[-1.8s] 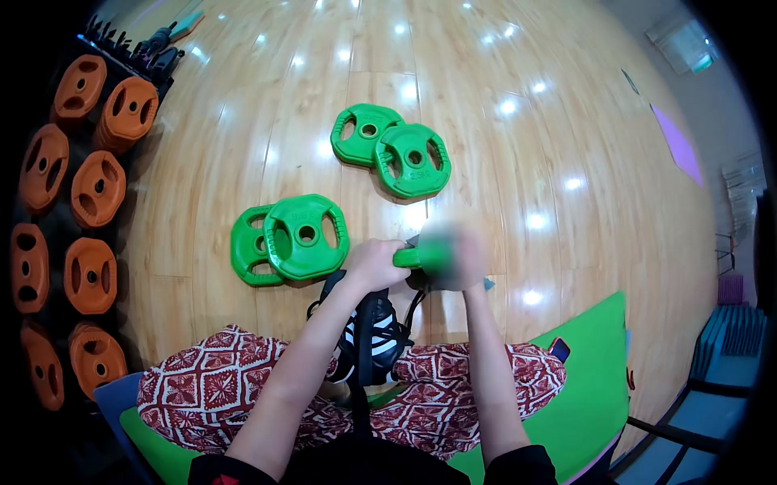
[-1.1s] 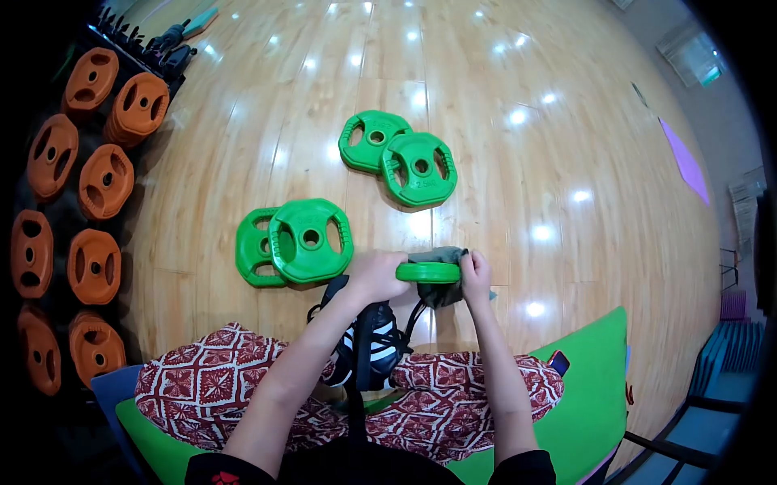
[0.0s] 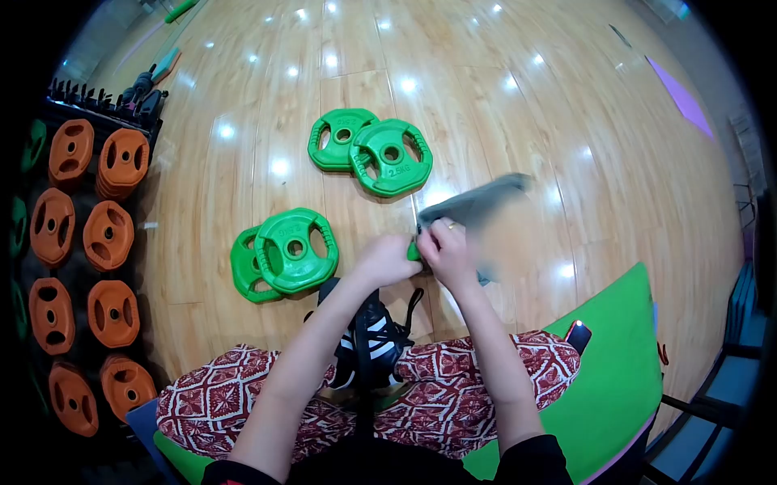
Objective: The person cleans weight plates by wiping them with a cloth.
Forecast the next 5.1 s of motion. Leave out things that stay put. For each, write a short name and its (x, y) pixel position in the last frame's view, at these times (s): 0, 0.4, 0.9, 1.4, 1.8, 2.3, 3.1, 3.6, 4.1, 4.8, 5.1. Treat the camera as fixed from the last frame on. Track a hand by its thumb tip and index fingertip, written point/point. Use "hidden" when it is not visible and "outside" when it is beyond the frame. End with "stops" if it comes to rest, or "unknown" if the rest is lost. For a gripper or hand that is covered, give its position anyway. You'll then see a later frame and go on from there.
green weight plate: (415, 251) (448, 241) (433, 244) (429, 235) (409, 242) (377, 244) (375, 249) (369, 249) (377, 255) (369, 254) (369, 255)
grey-green cloth: (471, 209) (480, 251) (470, 255) (454, 240) (469, 241) (454, 226) (442, 253) (437, 247) (442, 233) (439, 245) (433, 243)
left hand: (415, 262)/(410, 251) (438, 263)/(434, 250) (422, 267)/(421, 253) (425, 258)/(422, 244) (414, 250)/(413, 241) (361, 233)/(357, 237) (357, 250)/(356, 254) (351, 254)/(352, 255) stops
right hand: (427, 231)/(433, 236) (504, 225)/(505, 226) (495, 224)/(502, 221) (477, 218)/(476, 230) (437, 212)/(441, 222) (397, 213)/(405, 221) (386, 262)/(393, 262) (376, 262)/(381, 265) (471, 215)/(461, 215) (400, 252)/(406, 236) (431, 244)/(437, 232)

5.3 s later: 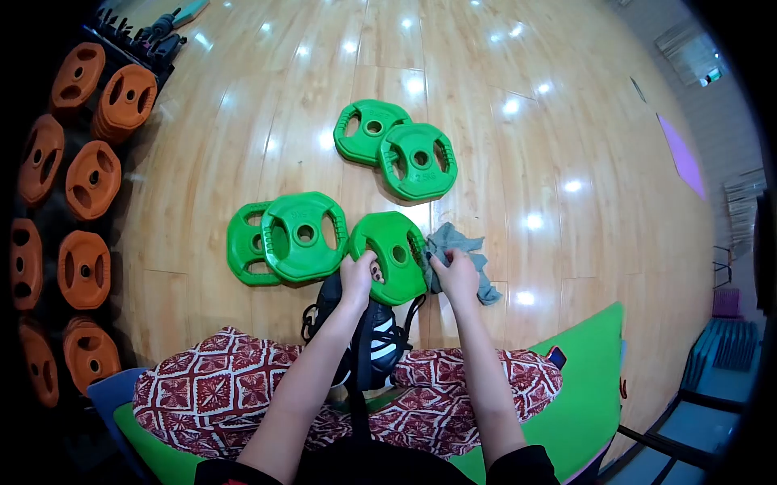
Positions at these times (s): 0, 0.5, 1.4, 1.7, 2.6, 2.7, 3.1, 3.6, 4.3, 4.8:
grey-green cloth: (459, 255) (477, 239) (443, 241) (458, 244) (466, 249) (464, 249) (458, 248) (456, 244) (461, 246) (460, 248)
right hand: (441, 256)/(449, 254) (516, 227)/(515, 223) (407, 267)/(413, 248) (397, 266)/(412, 232) (392, 263)/(412, 251) (392, 265)/(412, 254) (418, 255)/(439, 236) (403, 237)/(407, 225) (409, 249)/(410, 236) (395, 242)/(396, 238)

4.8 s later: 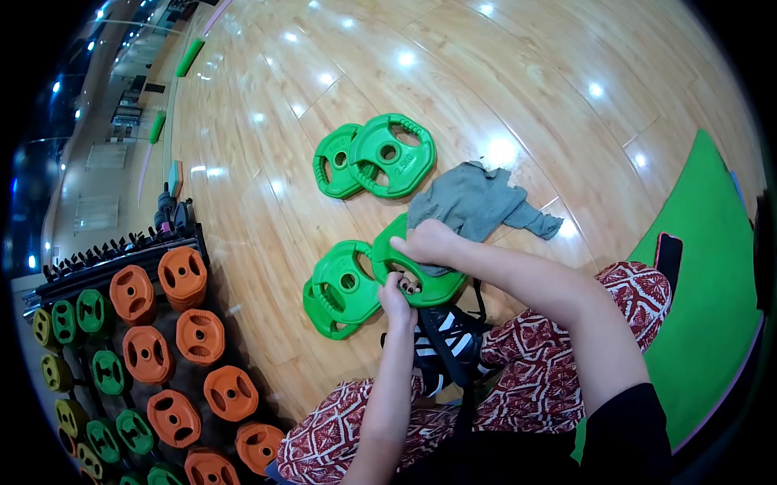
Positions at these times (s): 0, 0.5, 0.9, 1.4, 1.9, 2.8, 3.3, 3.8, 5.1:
green weight plate: (415, 259) (412, 260) (409, 262) (401, 266) (400, 261) (414, 259) (412, 261) (407, 258) (400, 256)
grey-green cloth: (474, 206) (469, 207) (462, 212) (459, 209) (447, 215) (473, 204) (469, 206) (465, 222) (459, 224)
right hand: (406, 247)/(405, 242) (423, 245)/(425, 238) (420, 228)/(419, 209) (409, 253)/(421, 221) (418, 263)/(419, 237) (433, 260)/(418, 239) (438, 266)/(428, 241) (442, 297)/(432, 275) (420, 295)/(409, 268)

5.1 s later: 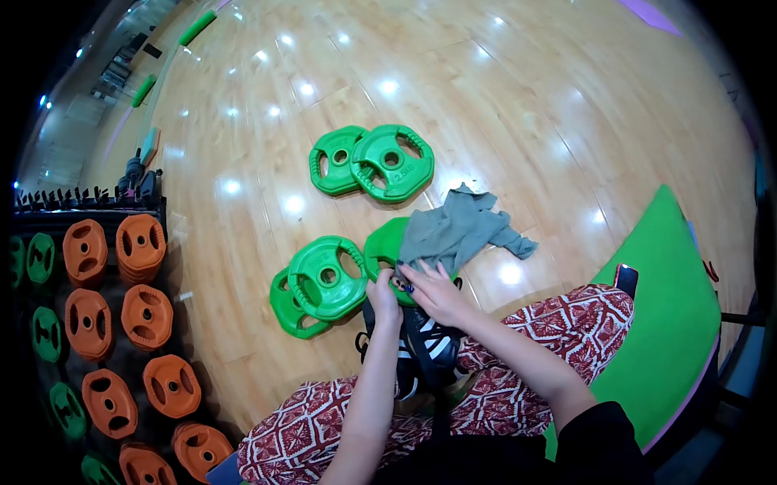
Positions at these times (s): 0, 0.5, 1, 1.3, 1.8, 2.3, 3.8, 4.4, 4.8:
green weight plate: (393, 255) (406, 265) (409, 259) (412, 255) (467, 240) (427, 251) (428, 280) (451, 306) (447, 290)
grey-green cloth: (459, 230) (438, 218) (480, 229) (480, 223) (501, 216) (490, 227) (472, 234) (464, 234) (459, 235)
left hand: (389, 269)/(389, 270) (388, 270)/(391, 268) (390, 268)/(389, 271) (388, 261)/(391, 265) (445, 256)/(442, 240) (406, 235)/(393, 212) (413, 293)/(400, 290) (436, 316)/(435, 314) (441, 315)/(432, 310)
right hand: (413, 293)/(404, 266) (391, 244)/(386, 223) (461, 268)/(463, 263) (503, 220)/(498, 215) (535, 203)/(525, 198) (460, 248)/(452, 240) (424, 230)/(422, 222) (419, 277)/(420, 264) (460, 216)/(465, 214)

